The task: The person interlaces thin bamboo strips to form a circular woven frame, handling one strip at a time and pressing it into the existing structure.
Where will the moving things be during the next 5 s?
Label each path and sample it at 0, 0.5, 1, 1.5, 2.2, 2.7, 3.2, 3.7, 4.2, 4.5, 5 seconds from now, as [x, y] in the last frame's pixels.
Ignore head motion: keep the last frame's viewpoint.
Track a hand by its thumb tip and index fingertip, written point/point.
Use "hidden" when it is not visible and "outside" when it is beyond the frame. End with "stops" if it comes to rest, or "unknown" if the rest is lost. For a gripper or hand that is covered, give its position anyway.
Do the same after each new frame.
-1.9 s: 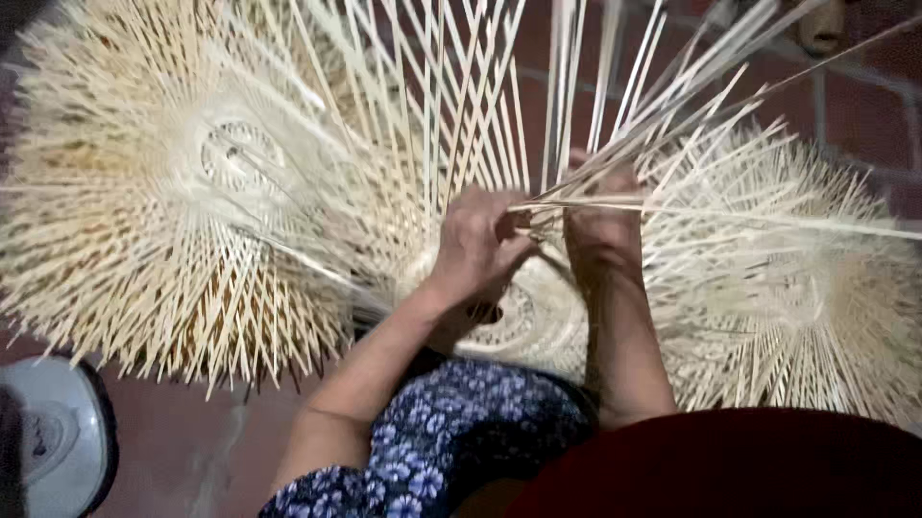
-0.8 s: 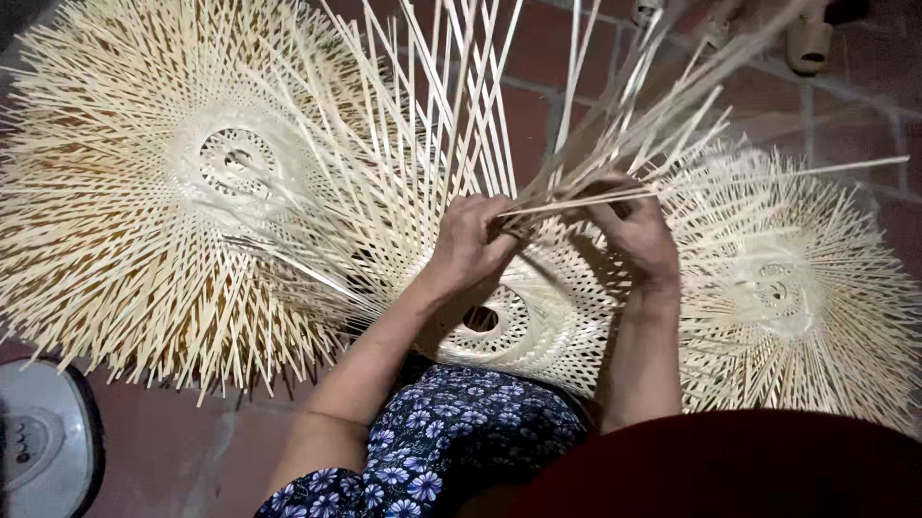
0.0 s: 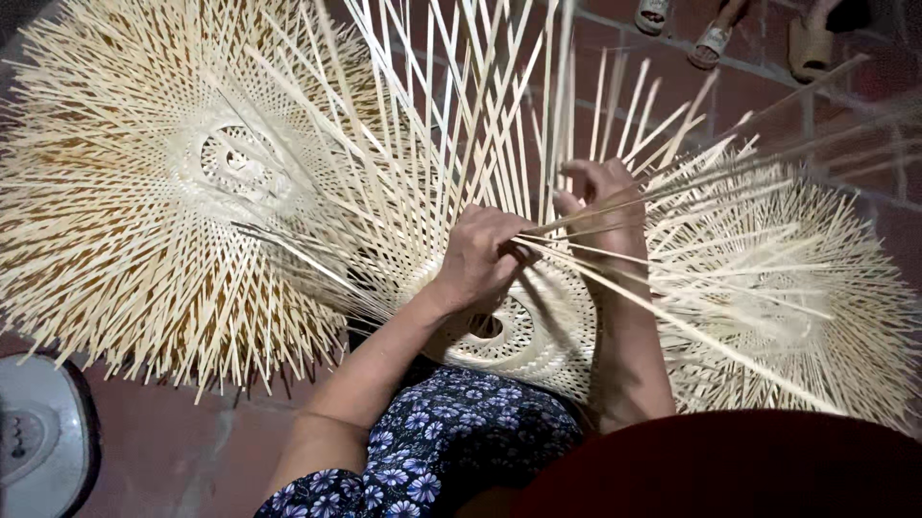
left hand: [538, 237]/[536, 236] [540, 236]/[538, 231] [524, 216]/[514, 209] [527, 237]/[525, 218] [518, 231]/[522, 215] [533, 237]/[530, 229] [533, 234]/[534, 231] [532, 225]/[536, 204] [512, 224]/[496, 213] [543, 241]/[509, 211] [534, 241]/[533, 237]
right hand: [557, 200]/[559, 185] [551, 199]/[555, 188] [590, 226]/[585, 218] [562, 194]/[565, 188] [580, 204]/[574, 190] [558, 193]/[558, 187] [555, 230]/[547, 220] [552, 191]/[564, 162] [578, 192]/[561, 174] [571, 206]/[563, 193] [531, 219]/[539, 208]

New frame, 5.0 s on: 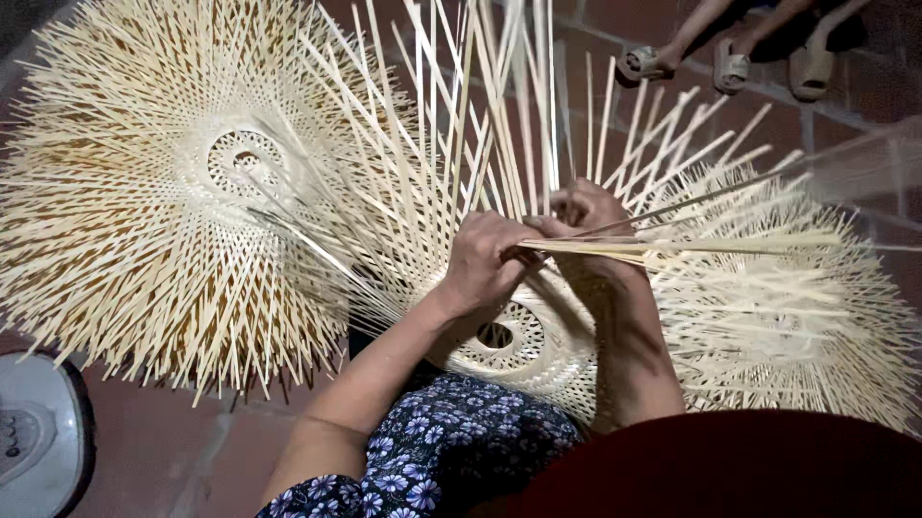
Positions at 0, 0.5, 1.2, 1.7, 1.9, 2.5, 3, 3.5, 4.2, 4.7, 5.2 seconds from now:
left hand: [536, 247]/[536, 242] [533, 246]/[528, 246] [535, 243]/[538, 248] [537, 247]/[538, 249] [531, 238]/[533, 225] [540, 257]/[541, 256] [545, 250]/[542, 254] [533, 246]/[526, 239] [512, 231]/[497, 211] [548, 255]/[532, 233] [543, 259]/[549, 251]
right hand: [534, 225]/[542, 214] [566, 211]/[568, 186] [562, 200]/[570, 200] [576, 228]/[575, 218] [607, 248]/[595, 234] [566, 209]/[573, 187] [559, 213]/[564, 204] [628, 245]/[599, 236] [583, 205]/[575, 195] [582, 207]/[572, 192] [578, 223]/[571, 218]

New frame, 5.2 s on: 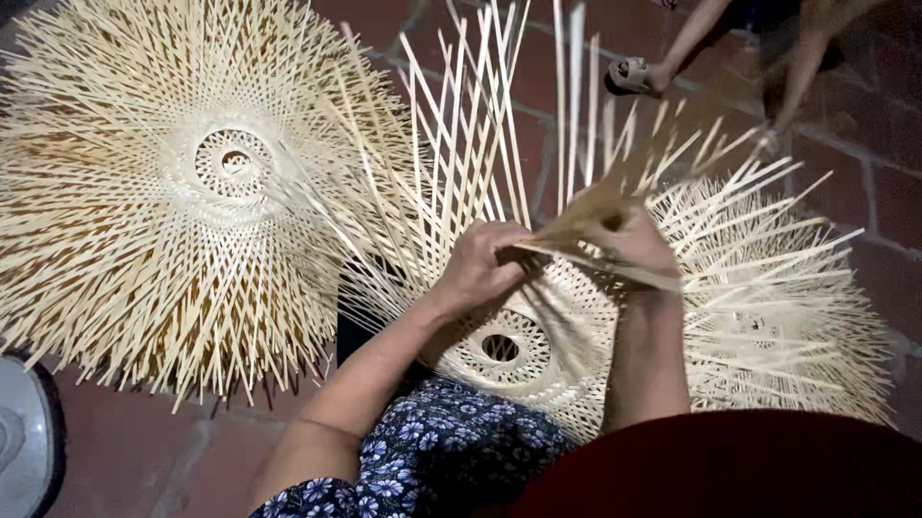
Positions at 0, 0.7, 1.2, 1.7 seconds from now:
right hand: [574, 226]/[567, 221] [580, 212]/[590, 188] [554, 226]/[558, 210] [634, 252]/[595, 233]

